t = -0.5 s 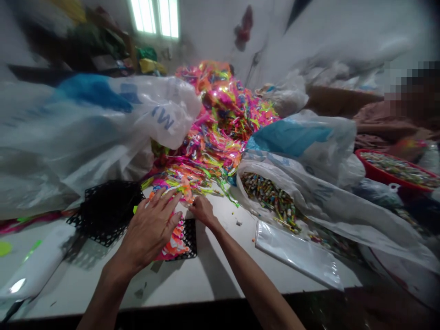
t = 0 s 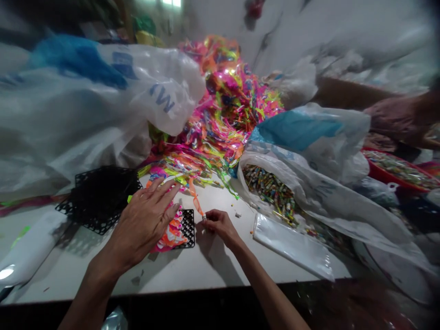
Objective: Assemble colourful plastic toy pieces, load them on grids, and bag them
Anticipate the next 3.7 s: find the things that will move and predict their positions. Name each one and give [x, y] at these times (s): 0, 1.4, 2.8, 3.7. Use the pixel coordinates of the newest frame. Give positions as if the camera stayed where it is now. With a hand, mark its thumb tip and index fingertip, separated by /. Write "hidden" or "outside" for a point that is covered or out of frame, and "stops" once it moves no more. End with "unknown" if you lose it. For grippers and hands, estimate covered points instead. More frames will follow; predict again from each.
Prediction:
left hand: [177, 208]/[181, 186] [177, 224]/[182, 207] [214, 244]/[181, 208] [223, 254]/[223, 240]
right hand: [203, 221]/[203, 218] [195, 193]/[191, 193] [238, 254]/[236, 249] [236, 251]/[231, 246]

